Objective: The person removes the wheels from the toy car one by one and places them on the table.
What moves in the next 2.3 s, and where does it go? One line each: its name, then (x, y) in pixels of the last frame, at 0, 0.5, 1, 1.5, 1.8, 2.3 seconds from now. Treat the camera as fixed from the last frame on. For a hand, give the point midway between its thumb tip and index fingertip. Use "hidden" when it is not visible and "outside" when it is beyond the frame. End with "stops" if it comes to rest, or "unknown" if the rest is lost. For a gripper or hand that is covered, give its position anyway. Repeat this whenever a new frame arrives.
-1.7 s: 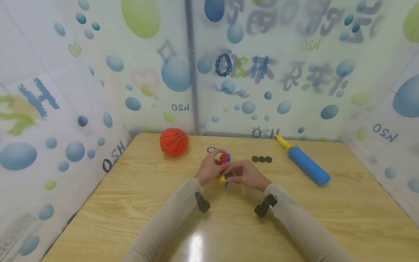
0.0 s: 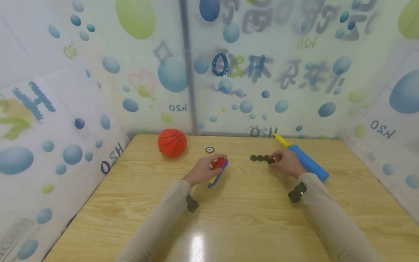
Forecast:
red, yellow and blue toy car: (219, 170) (222, 173) (225, 173) (225, 174) stops
left hand: (221, 164) (225, 166) (225, 168) stops
right hand: (266, 162) (270, 161) (270, 158) (268, 155) (254, 153) (231, 168)

